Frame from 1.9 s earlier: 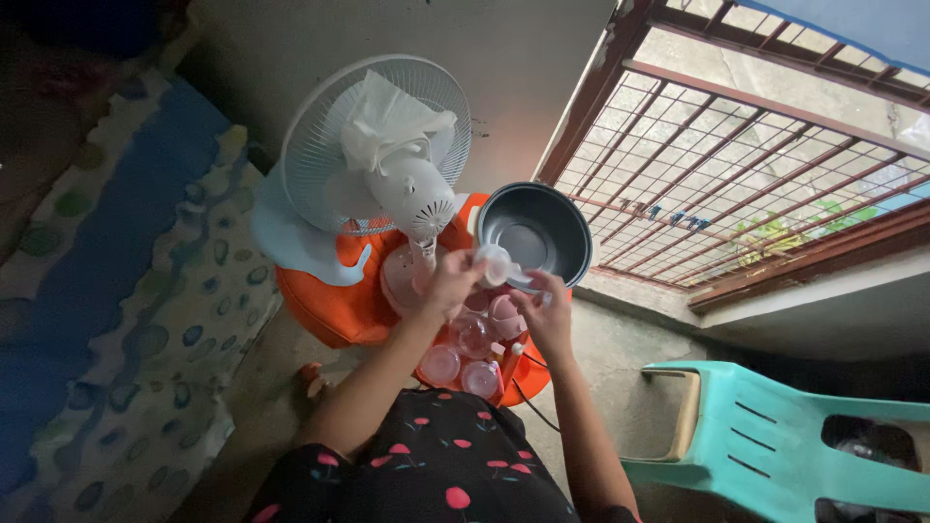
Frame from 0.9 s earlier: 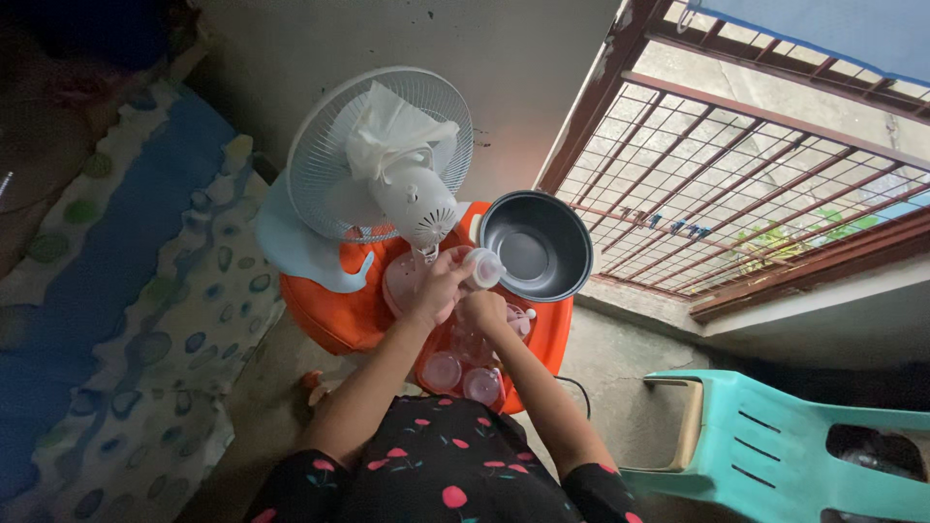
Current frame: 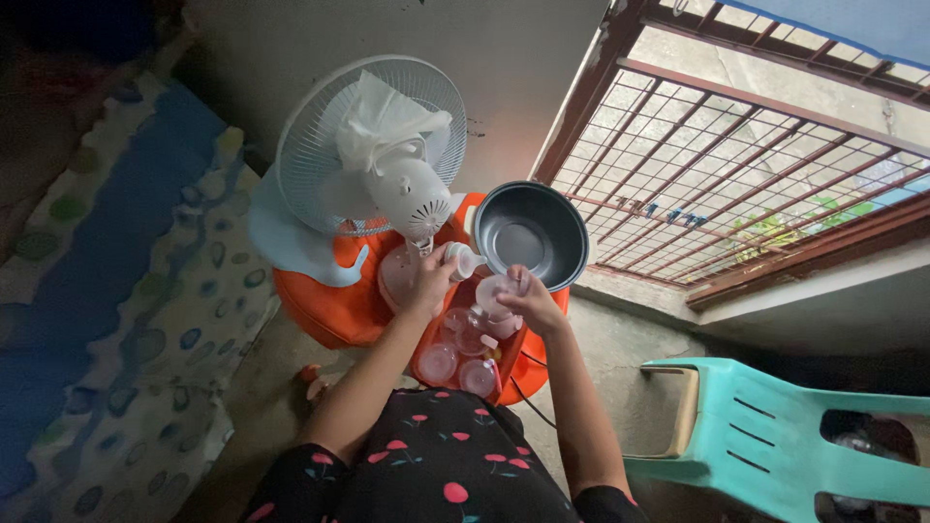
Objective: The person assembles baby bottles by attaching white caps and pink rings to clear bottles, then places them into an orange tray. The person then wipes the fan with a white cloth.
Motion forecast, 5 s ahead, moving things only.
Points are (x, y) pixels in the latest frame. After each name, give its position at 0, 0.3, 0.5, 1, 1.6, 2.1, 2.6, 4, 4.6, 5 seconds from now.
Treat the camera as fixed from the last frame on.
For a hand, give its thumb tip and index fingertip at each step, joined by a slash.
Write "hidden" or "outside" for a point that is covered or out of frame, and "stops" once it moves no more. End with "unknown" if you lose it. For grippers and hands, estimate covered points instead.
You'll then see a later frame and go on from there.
baby bottle with white ring: (461, 261) (479, 274) (486, 276) (490, 277) (497, 280) (498, 285) (492, 285) (479, 296) (469, 284) hidden
translucent bottle cap: (496, 295) (493, 278) (498, 273) (499, 274) (508, 278) (505, 282) (493, 279) (482, 292) (471, 280) hidden
pink sippy cup lid: (503, 323) (503, 323) (503, 323) (503, 323) (503, 323) (503, 323) (503, 323) (519, 293) (518, 289) (531, 277)
clear silicone straw: hidden hidden hidden hidden hidden hidden hidden (545, 303) (553, 299) (589, 300)
left hand: (456, 257)/(459, 244) (474, 269)/(486, 251) (478, 259)/(488, 252) (499, 270)/(496, 256) (500, 272)/(503, 254) (510, 284)/(511, 274) (513, 305)/(483, 258) (486, 294)/(463, 297) (517, 270)/(519, 269) (524, 300)/(533, 259)
right hand: (499, 299)/(508, 274) (515, 277)/(509, 248) (527, 266)/(507, 252) (492, 291)/(497, 256) (496, 297)/(505, 258) (493, 303)/(506, 266) (497, 334)/(503, 274) (526, 313)/(536, 292) (526, 309)/(534, 288) (567, 323)/(590, 275)

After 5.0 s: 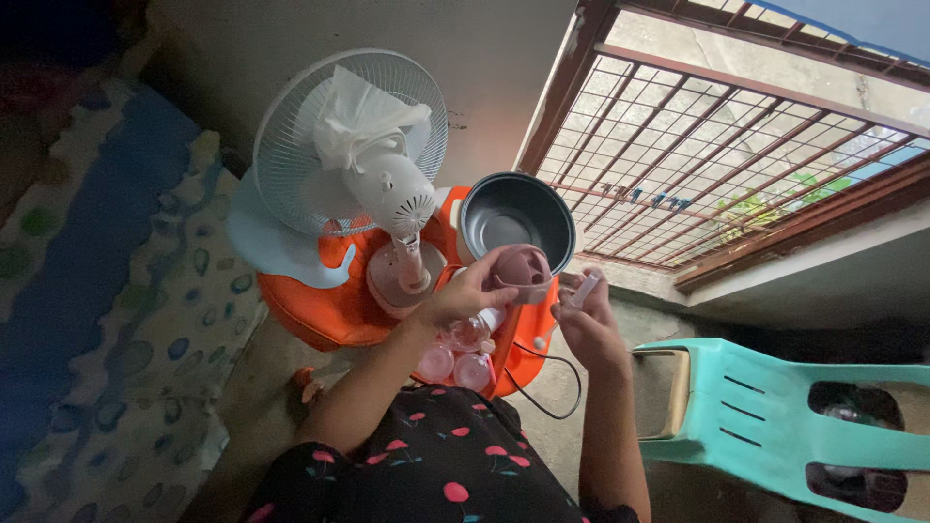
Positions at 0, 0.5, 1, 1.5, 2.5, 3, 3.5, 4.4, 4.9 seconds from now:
clear silicone straw: (583, 291) (564, 278) (567, 282) (554, 285) (529, 289) (526, 286) (523, 279) (524, 285) (524, 288)
left hand: (517, 294)/(525, 252) (504, 272)/(515, 250) (495, 267)/(513, 244) (486, 247)/(526, 253) (491, 249)/(518, 251) (491, 253)/(523, 259) (487, 254)/(518, 264) (492, 266)/(500, 270) (491, 260)/(497, 267)
right hand: (562, 315)/(583, 265) (565, 303)/(568, 279) (575, 300)/(579, 271) (572, 311)/(578, 285) (530, 302)/(542, 288) (523, 296)/(539, 282) (520, 294)/(540, 272) (522, 284)/(527, 272) (560, 272)/(567, 255)

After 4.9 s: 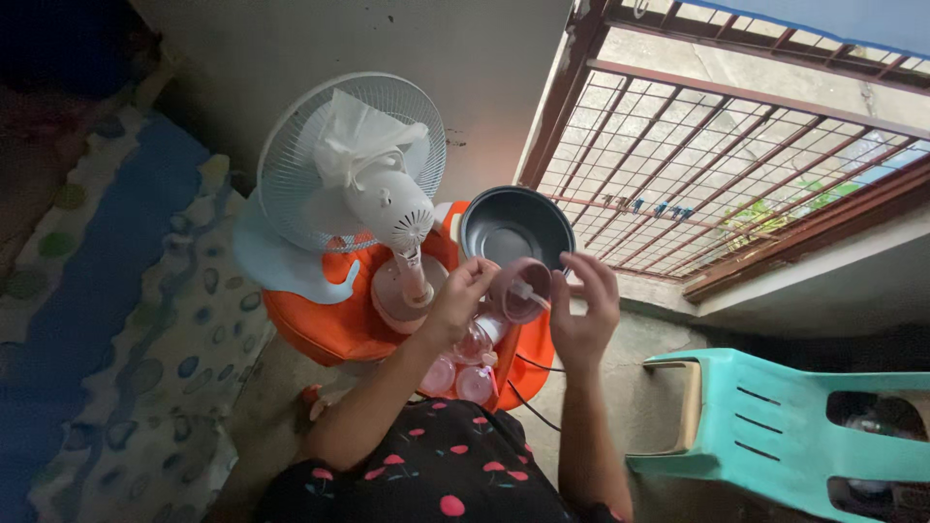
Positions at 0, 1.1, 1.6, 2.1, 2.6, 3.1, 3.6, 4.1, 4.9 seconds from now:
pink sippy cup lid: (520, 289) (493, 303) (509, 295) (511, 288) (513, 293) (511, 307) (533, 331) (535, 318) (525, 324)
clear silicone straw: (526, 293) (498, 303) hidden hidden hidden (508, 302) (535, 339) hidden hidden
left hand: (492, 267)/(499, 273) (489, 277)/(501, 277) (477, 265)/(495, 270) (529, 295)/(510, 252) (521, 296)/(523, 270) (488, 272)/(523, 277) (515, 328)/(545, 292) (526, 318)/(542, 281) (515, 326)/(532, 287)
right hand: (559, 276)/(565, 260) (506, 288)/(507, 270) (514, 304)/(520, 286) (518, 301)/(523, 285) (525, 299)/(523, 286) (517, 308)/(521, 286) (562, 329)/(567, 320) (529, 339)/(543, 319) (527, 331)/(531, 319)

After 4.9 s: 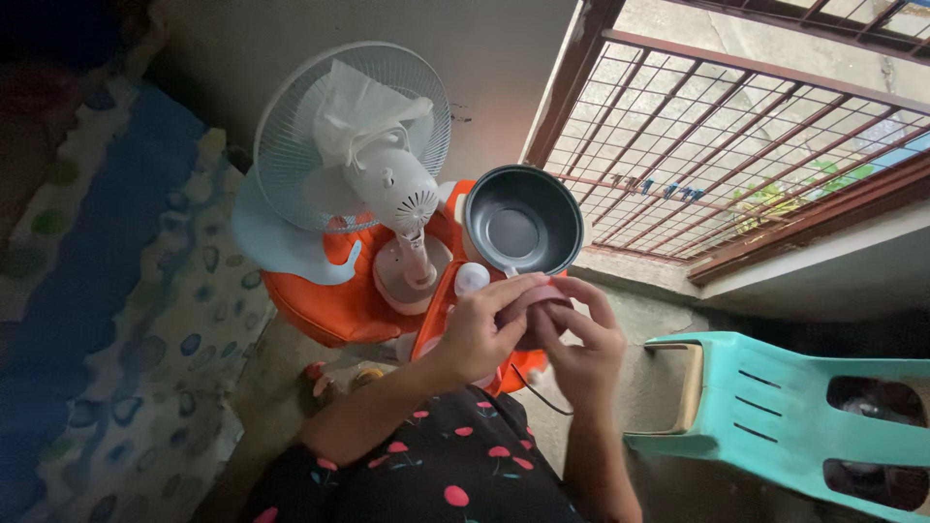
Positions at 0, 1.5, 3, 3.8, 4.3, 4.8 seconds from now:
pink sippy cup lid: (535, 309) (531, 316) (546, 309) (543, 315) (572, 304) (566, 313)
clear silicone straw: hidden (537, 335) hidden (529, 324) (545, 309) (541, 309)
left hand: (525, 312)/(544, 272) (520, 313)/(541, 291) (545, 347)/(555, 268) (528, 311)/(551, 278) (491, 342)/(480, 297) (507, 333)/(490, 283)
right hand: (537, 316)/(541, 304) (602, 338)/(603, 299) (545, 314)/(552, 301) (573, 305)/(554, 279) (591, 302)/(594, 283) (588, 309)/(587, 302)

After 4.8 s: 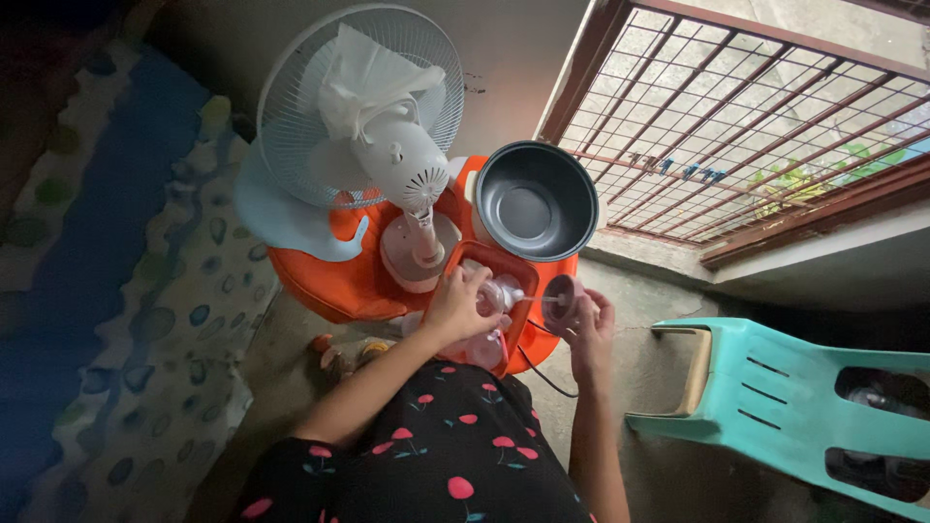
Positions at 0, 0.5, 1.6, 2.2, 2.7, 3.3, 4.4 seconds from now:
pink sippy cup lid: (564, 302) (575, 299) (572, 280) (567, 294) (524, 320) (533, 306) (556, 322)
clear sippy cup body: (488, 298) (467, 271) (486, 269) (498, 259) (519, 253) (507, 246) (549, 272)
left hand: (504, 321)/(488, 270) (482, 271)/(465, 243) (501, 296)/(479, 240) (511, 278)/(491, 232) (533, 283)/(519, 220) (526, 262)/(495, 219) (483, 266)/(489, 256)
right hand: (586, 299)/(585, 292) (591, 299)/(601, 290) (558, 292)/(591, 269) (551, 307)/(588, 280) (513, 349)/(522, 290) (522, 326)/(536, 280) (580, 293)/(549, 285)

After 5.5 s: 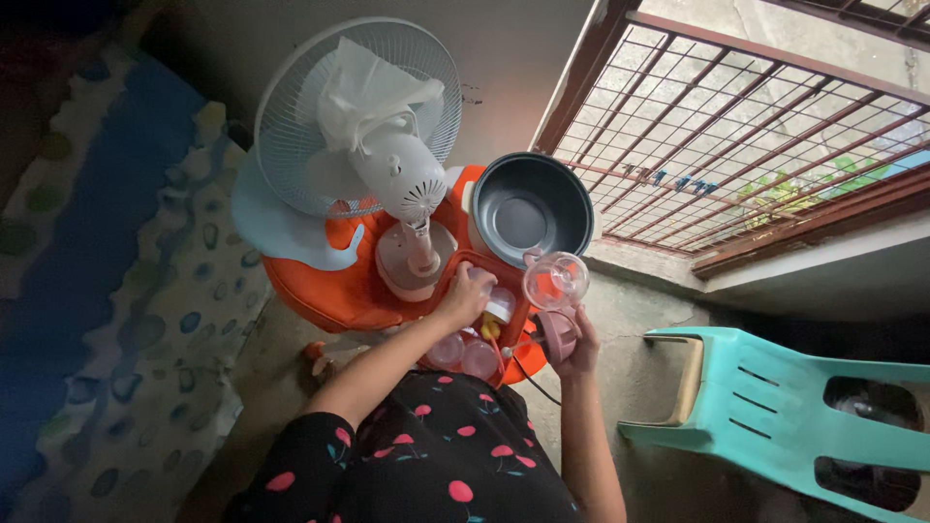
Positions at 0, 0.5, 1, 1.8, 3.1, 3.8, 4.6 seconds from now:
pink sippy cup lid: (558, 336) (560, 334) (558, 333) (549, 337) (532, 310) (518, 304) (518, 298)
clear sippy cup body: (555, 280) (558, 281) (556, 280) (544, 283) (473, 305) (480, 310) (484, 309)
left hand: (488, 297)/(494, 277) (479, 294)/(481, 291) (484, 290)/(490, 278) (497, 288)/(507, 274) (475, 326)/(478, 281) (433, 298)/(428, 271) (451, 290)/(440, 267)
right hand: (584, 309)/(559, 291) (585, 313)/(563, 294) (582, 311)/(561, 294) (574, 307)/(545, 298) (539, 282)/(530, 268) (511, 292)/(534, 268) (529, 289)/(528, 284)

